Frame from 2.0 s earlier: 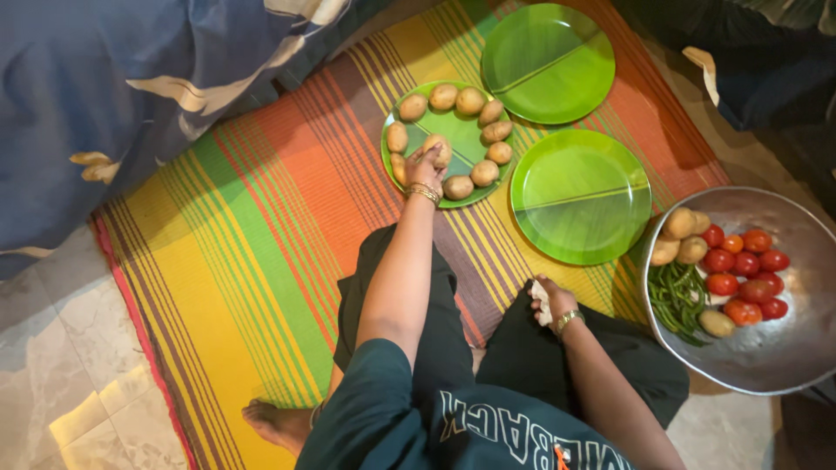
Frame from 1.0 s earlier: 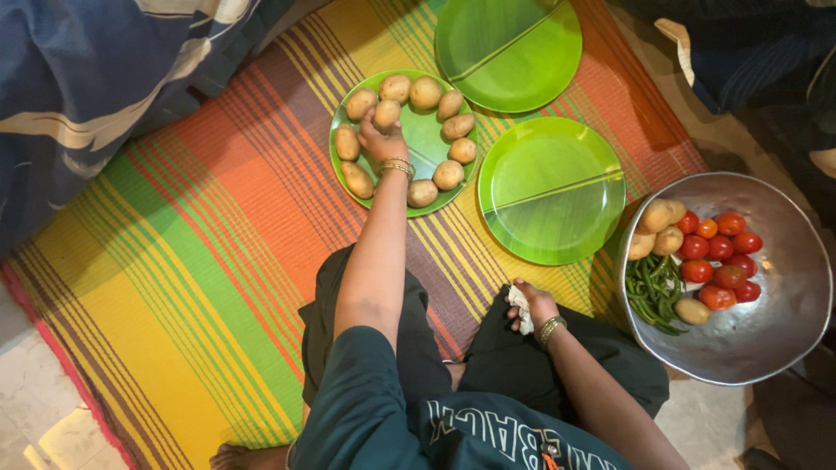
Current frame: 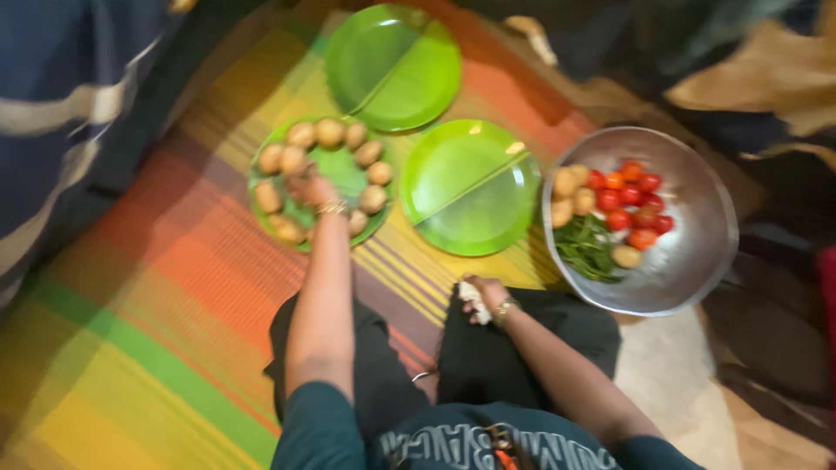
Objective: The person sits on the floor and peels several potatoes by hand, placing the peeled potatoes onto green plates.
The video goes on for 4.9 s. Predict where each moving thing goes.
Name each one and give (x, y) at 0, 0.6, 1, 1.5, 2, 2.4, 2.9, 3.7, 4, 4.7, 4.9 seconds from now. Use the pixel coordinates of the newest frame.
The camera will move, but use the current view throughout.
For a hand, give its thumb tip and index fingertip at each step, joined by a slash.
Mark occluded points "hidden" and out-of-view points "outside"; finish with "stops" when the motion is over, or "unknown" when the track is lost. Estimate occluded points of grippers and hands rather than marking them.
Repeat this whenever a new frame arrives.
oval brown potato: (293, 161) (294, 186) stops
round tan potato: (564, 181) (564, 181) (564, 181) (563, 195) (561, 191) (498, 285) (458, 310) (455, 310) (457, 313) (466, 314) (468, 312)
crumpled white tissue: (473, 302) (472, 290) (559, 245) (559, 221) (560, 197) (515, 294) (473, 328) (471, 332) (475, 333) (483, 337) (484, 336)
left hand: (309, 157)/(277, 168) (333, 248)/(314, 237) (371, 270)/(375, 260) (373, 262)/(379, 259) (377, 261)/(383, 255) (404, 272)/(411, 271) (467, 333)/(456, 298) (376, 457)/(371, 454) (352, 402)/(349, 395) (322, 427)/(322, 407) (287, 455)/(287, 431)
right hand: (467, 275)/(464, 293) (467, 272)/(463, 274) (561, 236)/(553, 229) (562, 224)/(578, 183) (554, 211)/(571, 181) (499, 303)/(511, 270) (470, 292)/(459, 308) (461, 305)/(453, 303) (463, 305)/(455, 304) (472, 309)/(461, 308) (477, 309)/(466, 304)

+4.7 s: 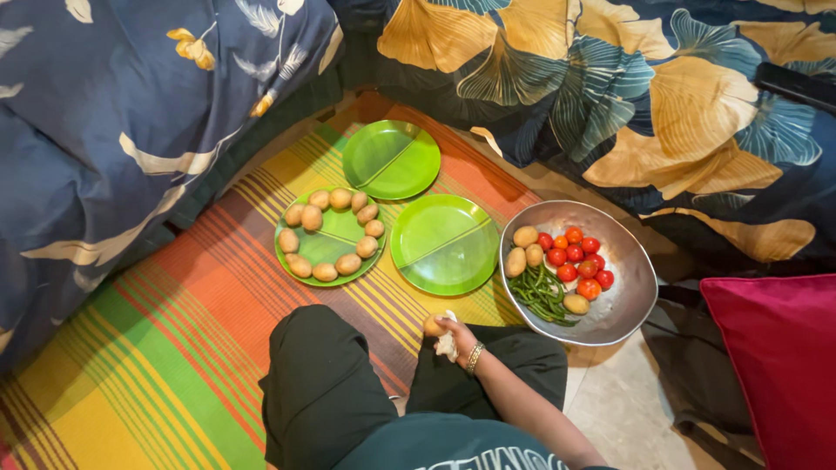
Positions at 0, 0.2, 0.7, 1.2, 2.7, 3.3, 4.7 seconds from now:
round tan potato: (434, 325) (435, 322) (442, 335) (456, 358) (512, 354) (500, 313) (409, 270)
crumpled white tissue: (447, 342) (447, 340) (450, 363) (471, 376) (517, 380) (504, 341) (423, 278)
left hand: (307, 369)/(309, 358) (279, 384)/(281, 370) (457, 358)/(433, 314) (468, 377)/(448, 336) (329, 325)/(350, 322) (317, 338)/(352, 327) (395, 338)/(378, 332)
right hand: (437, 316)/(430, 319) (440, 315)/(434, 315) (450, 308)/(433, 325) (467, 329)/(445, 341) (532, 329)/(505, 339) (521, 292)/(495, 303) (411, 276)/(420, 252)

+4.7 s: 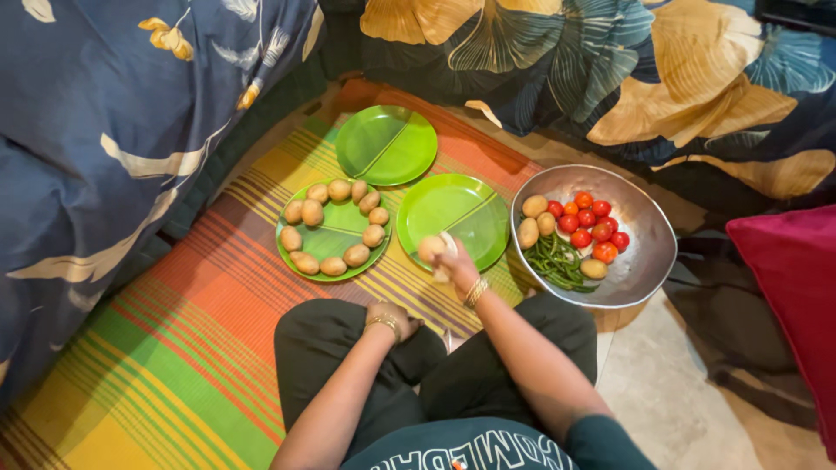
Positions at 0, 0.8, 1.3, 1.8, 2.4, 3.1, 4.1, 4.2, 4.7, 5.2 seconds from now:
round tan potato: (431, 249) (429, 256) (433, 249) (435, 244) (437, 244) (437, 266) (435, 254) (435, 255) (423, 247) (431, 256)
crumpled white tissue: (445, 257) (435, 248) (443, 257) (451, 234) (459, 232) (444, 251) (440, 237) stops
left hand: (422, 321)/(404, 317) (423, 240)/(425, 245) (416, 238)/(428, 240) (427, 237)/(426, 230) (429, 247)/(426, 228) (431, 265)/(427, 257) (427, 246)/(442, 272) (426, 245)/(442, 270) (414, 244)/(432, 262) (421, 243)/(432, 278)
right hand: (433, 256)/(439, 232) (434, 249)/(432, 250) (447, 231)/(434, 236) (451, 225)/(441, 233) (453, 226)/(449, 230) (449, 248)/(441, 247) (443, 231)/(439, 246) (442, 232)/(439, 247) (438, 227)/(423, 219) (431, 234)/(426, 239)

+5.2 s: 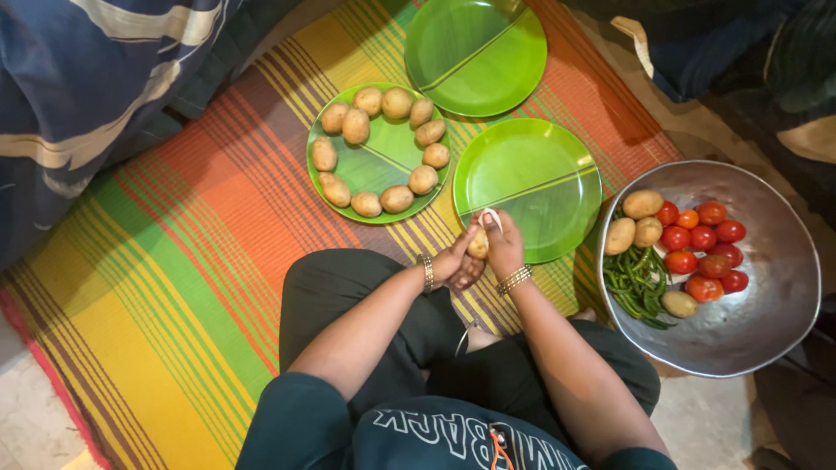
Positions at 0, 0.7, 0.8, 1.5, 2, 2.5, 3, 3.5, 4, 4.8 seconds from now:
round tan potato: (478, 243) (472, 237) (465, 233) (477, 235) (468, 221) (473, 245) (454, 240) (457, 238) (458, 242) (464, 235)
crumpled white tissue: (491, 219) (490, 233) (484, 237) (498, 216) (487, 234) (482, 225) (465, 228) (464, 234) (468, 232) (479, 233)
left hand: (471, 224)/(472, 271) (451, 222)/(470, 263) (443, 216)/(466, 252) (479, 241)/(475, 262) (465, 222)/(471, 230) (466, 230)/(466, 239) (449, 218)/(452, 221) (457, 219)/(458, 218) (461, 221)/(462, 221) (467, 232)/(462, 208)
right hand: (487, 215)/(478, 218) (509, 204)/(474, 212) (494, 209)/(471, 204) (490, 208)/(485, 213) (509, 207)/(486, 210) (472, 222)/(477, 229) (459, 224)/(461, 217) (462, 228)/(460, 217) (470, 218)/(462, 220) (476, 208)/(475, 220)

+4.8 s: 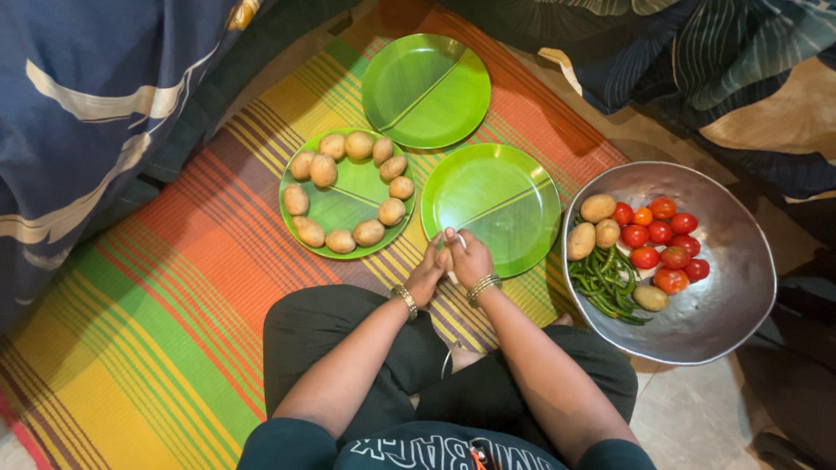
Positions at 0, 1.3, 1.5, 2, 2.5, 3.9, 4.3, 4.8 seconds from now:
round tan potato: (443, 257) (439, 250) (441, 256) (444, 261) (450, 256) (441, 285) (440, 291) (444, 296)
crumpled white tissue: (456, 253) (454, 257) (449, 255) (453, 263) (461, 251) (451, 288) (450, 292) (462, 283)
left hand: (444, 253)/(439, 231) (427, 234)/(442, 256) (427, 237)/(443, 260) (428, 240)/(438, 281) (433, 243)/(449, 274) (450, 262)/(443, 285) (451, 272)/(444, 292) (446, 266)/(444, 290)
right hand: (449, 229)/(451, 241) (444, 236)/(451, 252) (451, 234)/(443, 228) (447, 232)/(448, 245) (470, 224)/(459, 236) (440, 303)/(448, 257) (432, 307)/(458, 278) (449, 283)/(463, 275)

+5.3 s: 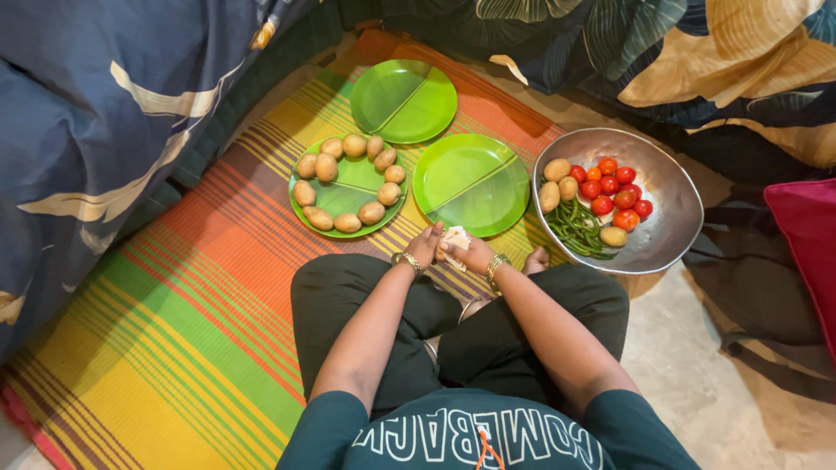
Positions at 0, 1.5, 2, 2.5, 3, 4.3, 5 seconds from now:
round tan potato: (441, 245) (443, 236) (433, 225) (438, 232) (441, 238) (436, 232) (434, 231)
left hand: (440, 223)/(440, 231) (462, 246)/(442, 218) (419, 214)/(426, 218) (436, 217)/(444, 219) (439, 236)/(444, 230) (424, 218)/(430, 227) (422, 221)/(427, 227)
right hand: (444, 247)/(442, 244) (452, 235)/(453, 225) (438, 240)/(442, 204) (440, 248)/(440, 200) (444, 239)/(451, 216) (442, 249)/(448, 239) (438, 255)/(445, 246)

